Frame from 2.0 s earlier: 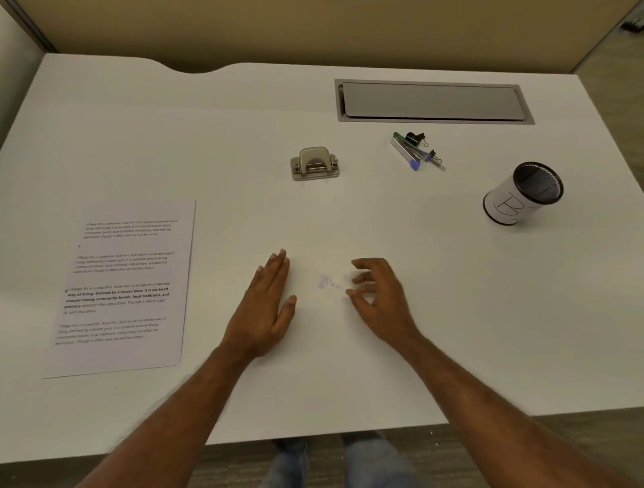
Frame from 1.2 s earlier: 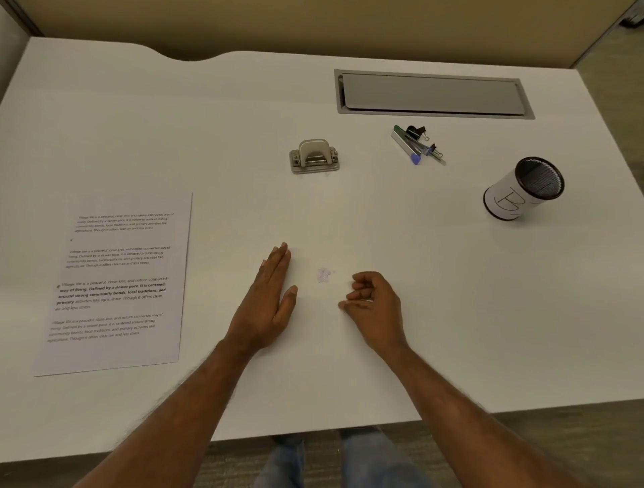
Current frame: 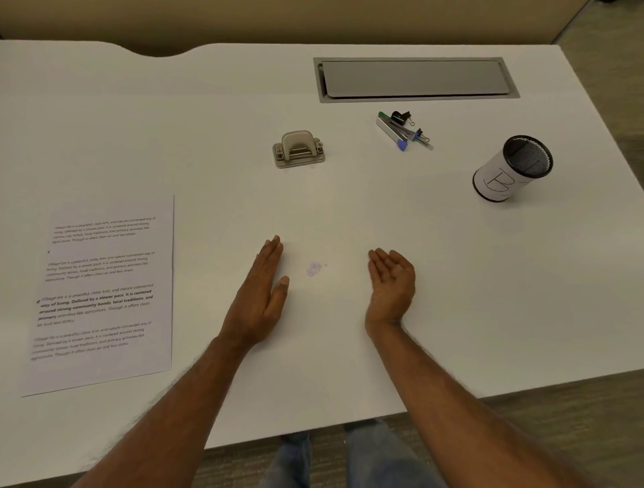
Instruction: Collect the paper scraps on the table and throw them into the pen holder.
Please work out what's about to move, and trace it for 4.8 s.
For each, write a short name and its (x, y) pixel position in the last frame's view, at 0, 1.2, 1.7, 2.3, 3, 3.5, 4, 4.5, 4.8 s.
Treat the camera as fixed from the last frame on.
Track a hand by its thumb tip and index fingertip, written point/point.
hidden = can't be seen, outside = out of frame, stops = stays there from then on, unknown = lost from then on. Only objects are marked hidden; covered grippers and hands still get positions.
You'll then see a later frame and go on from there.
pinch of tiny paper scraps: (314, 269) hidden hidden (338, 252) (480, 176) (548, 135) hidden hidden hidden
left hand: (283, 277)/(279, 244) (283, 275)/(277, 242) (284, 274)/(278, 242) (308, 276)/(295, 236) (403, 225)/(391, 186) (476, 189)/(471, 152) (471, 189)/(462, 155) (455, 193)/(443, 161) (430, 201)/(413, 168)
right hand: (394, 268)/(386, 254) (319, 283)/(304, 272) (315, 276)/(317, 278) (342, 254)/(336, 247) (467, 186)/(471, 178) (541, 141)/(535, 138) (535, 146)/(526, 142) (552, 145)/(534, 141) (528, 150)/(521, 145)

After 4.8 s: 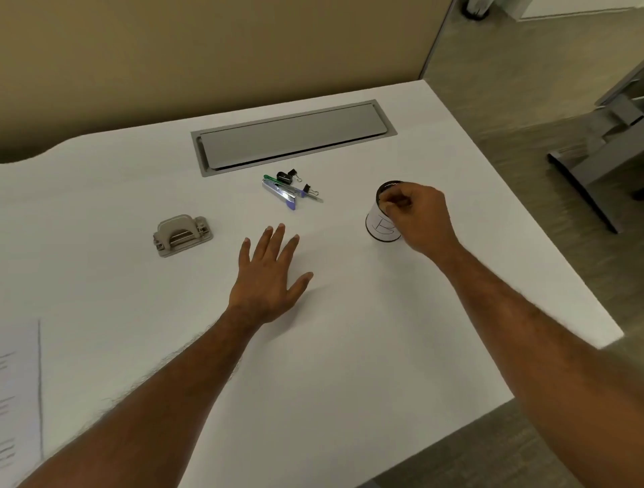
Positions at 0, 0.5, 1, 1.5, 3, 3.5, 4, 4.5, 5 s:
pinch of tiny paper scraps: (215, 365) (215, 365) (215, 365) (215, 365) (215, 365) (214, 367) (214, 370) (214, 372) (246, 333)
left hand: (311, 271)/(296, 235) (189, 351)/(175, 312) (171, 403)/(153, 358) (178, 392)/(161, 349) (173, 391)/(157, 349) (172, 394)/(156, 353) (171, 397)/(156, 357) (177, 395)/(162, 356) (189, 383)/(174, 345)
right hand: (388, 204)/(382, 201) (283, 336)/(284, 297) (216, 398)/(228, 341) (222, 369)/(241, 317) (207, 401)/(218, 347) (207, 391)/(193, 366) (227, 380)/(224, 381) (233, 367)/(229, 371) (249, 338)/(248, 331)

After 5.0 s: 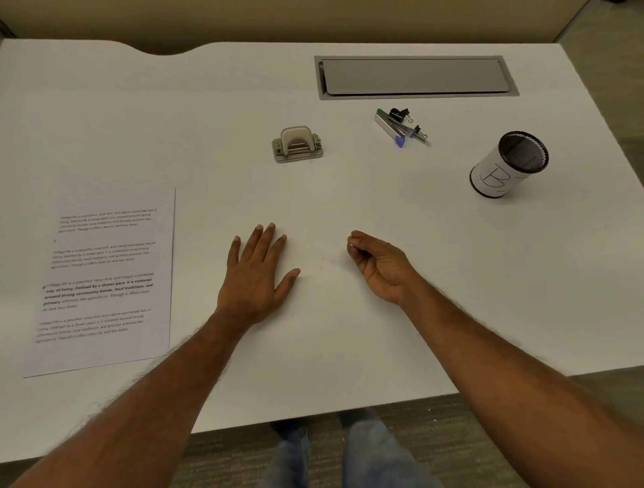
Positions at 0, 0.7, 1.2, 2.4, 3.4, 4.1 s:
pinch of tiny paper scraps: (350, 238) (478, 166) (537, 141) hidden hidden hidden
left hand: (293, 269)/(281, 237) (392, 215)/(378, 185) (447, 204)/(428, 179) (386, 211)/(369, 186) (311, 274)/(311, 248) (313, 270)/(315, 258)
right hand: (352, 244)/(353, 236) (481, 172)/(487, 163) (546, 137)/(547, 130) (517, 142)/(515, 127) (322, 291)/(331, 254) (341, 270)/(345, 251)

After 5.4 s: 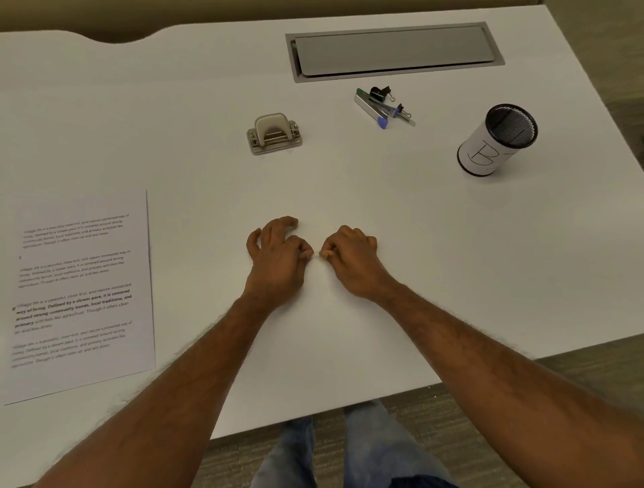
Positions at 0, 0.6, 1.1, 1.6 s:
tiny white paper scrap: (323, 253) (423, 172) (525, 112) hidden
tiny white paper scrap: (311, 255) (398, 167) hidden hidden
left hand: (302, 253)/(305, 257) (395, 162)/(394, 167) (512, 93)/(509, 101) (515, 102)/(505, 104)
right hand: (325, 249)/(323, 257) (424, 169)/(414, 171) (533, 112)/(522, 127) (535, 114)/(529, 119)

